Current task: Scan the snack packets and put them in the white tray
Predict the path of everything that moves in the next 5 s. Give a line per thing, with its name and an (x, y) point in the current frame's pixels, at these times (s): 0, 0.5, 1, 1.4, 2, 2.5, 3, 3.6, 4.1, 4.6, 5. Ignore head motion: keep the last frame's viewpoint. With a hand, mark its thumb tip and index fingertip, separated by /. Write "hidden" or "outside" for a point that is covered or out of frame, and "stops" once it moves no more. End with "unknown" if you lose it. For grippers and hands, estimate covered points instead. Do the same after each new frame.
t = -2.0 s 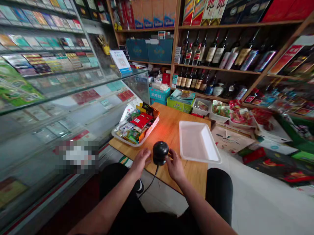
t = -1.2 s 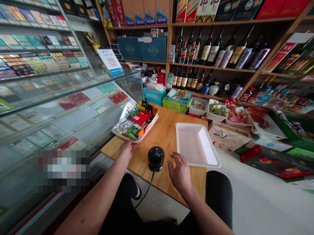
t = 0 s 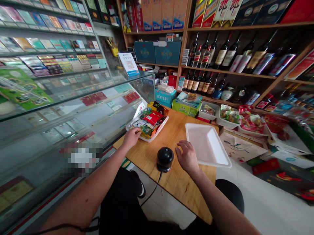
yellow snack packet: (141, 132) (144, 125) (156, 129) (163, 129) (160, 130) (166, 129) (162, 129) (164, 133) (165, 137) (166, 139) (168, 140)
left hand: (142, 134)/(142, 131) (140, 122)/(136, 125) (151, 125)/(149, 126) (161, 135)/(159, 132) (159, 133)/(159, 131) (164, 134)/(161, 132) (162, 133)/(163, 130) (161, 135)/(162, 133) (158, 137)/(157, 141) (160, 138)/(158, 142) (161, 138)/(160, 142)
right hand: (178, 148)/(177, 145) (164, 133)/(163, 134) (164, 132)/(163, 134) (169, 132)/(167, 134) (172, 132)/(169, 132) (173, 133)/(172, 135) (170, 134)/(168, 131) (173, 135)/(170, 135) (172, 139)/(170, 140) (174, 142)/(171, 142) (174, 144)/(172, 144)

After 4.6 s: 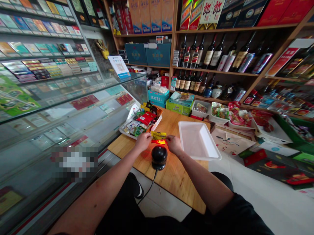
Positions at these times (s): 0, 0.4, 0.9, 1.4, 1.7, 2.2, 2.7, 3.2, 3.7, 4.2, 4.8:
yellow snack packet: (158, 137) (159, 139) (167, 132) (190, 133) (192, 137) stops
green and white snack packet: hidden hidden hidden hidden hidden hidden (139, 131) (138, 131) (139, 130) (150, 132) (152, 129)
left hand: (153, 137)/(152, 141) (154, 137)/(153, 141) (162, 132)/(161, 132) (185, 136)/(185, 135) (187, 134)/(186, 132) (145, 127)/(147, 125) (134, 130)/(133, 123) (132, 128)/(134, 128) (132, 129)/(135, 128) (138, 134)/(143, 134) (152, 131)/(152, 131)
right hand: (166, 140)/(164, 141) (167, 142)/(165, 142) (176, 135)/(174, 137) (197, 137)/(195, 138) (201, 138)/(201, 137) (187, 135)/(185, 135) (169, 136)/(167, 137) (163, 137)/(161, 138) (155, 128)/(154, 131) (156, 132)/(157, 132) (157, 133)/(158, 132)

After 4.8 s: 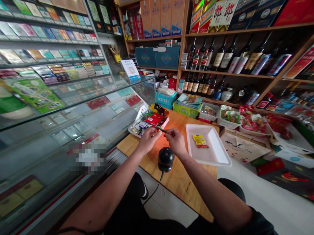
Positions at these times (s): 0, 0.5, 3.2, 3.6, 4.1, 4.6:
green and white snack packet: (161, 130) (161, 125) (172, 136) (183, 135) (199, 137) (197, 140)
left hand: (161, 132)/(161, 132) (163, 132)/(163, 131) (168, 137)/(167, 140) (180, 135)/(182, 135) (194, 140)/(199, 136) (194, 142)/(197, 136)
right hand: (166, 134)/(167, 134) (167, 136)/(165, 134) (178, 140)/(176, 142) (190, 139)/(189, 139) (206, 143)/(204, 139) (207, 144)/(206, 139)

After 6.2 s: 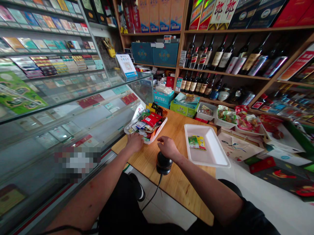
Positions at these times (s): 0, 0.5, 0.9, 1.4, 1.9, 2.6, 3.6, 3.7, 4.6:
slim white and blue snack packet: hidden (141, 126) (138, 126) (151, 139) (161, 141) (166, 142) (171, 141) (175, 141) (205, 142)
left hand: (142, 140)/(143, 139) (142, 130)/(144, 126) (132, 127)/(132, 127) (142, 136)/(141, 138) (153, 140)/(151, 137) (158, 139)/(156, 136) (160, 139)/(160, 139) (164, 138)/(163, 138) (196, 135)/(200, 131)
right hand: (160, 144)/(157, 142) (161, 144)/(158, 142) (163, 143)/(160, 141) (163, 138)/(161, 137) (171, 141)/(170, 140) (175, 143)/(175, 146) (179, 143)/(178, 145) (182, 143)/(182, 145) (205, 154)/(204, 152)

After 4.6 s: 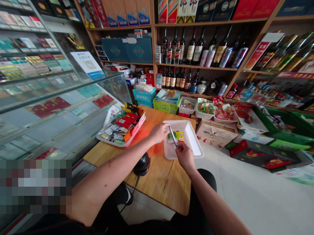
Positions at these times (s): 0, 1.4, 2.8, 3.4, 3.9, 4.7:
slim white and blue snack packet: (173, 137) (170, 143) stops
orange snack packet: hidden hidden (120, 136) (126, 130) (136, 132) (139, 138)
right hand: (178, 149)/(177, 147) (152, 144)/(151, 144) (136, 144)/(137, 145) (142, 143)/(142, 138) (147, 140)/(146, 140) (147, 146)/(145, 148)

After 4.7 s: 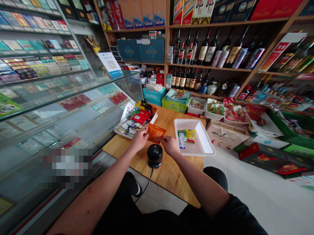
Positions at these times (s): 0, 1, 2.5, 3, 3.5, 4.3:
orange snack packet: (156, 133) (158, 134) (201, 139) (208, 124) (208, 122) (207, 127)
left hand: (149, 135)/(150, 136) (152, 136)/(152, 137) (196, 140)/(197, 139) (206, 127)/(209, 124) (208, 129)/(211, 128) (194, 126)/(197, 122)
right hand: (162, 140)/(160, 142) (164, 142)/(163, 145) (204, 145)/(201, 147) (208, 131)/(206, 133) (207, 128)/(207, 130) (210, 130)/(215, 128)

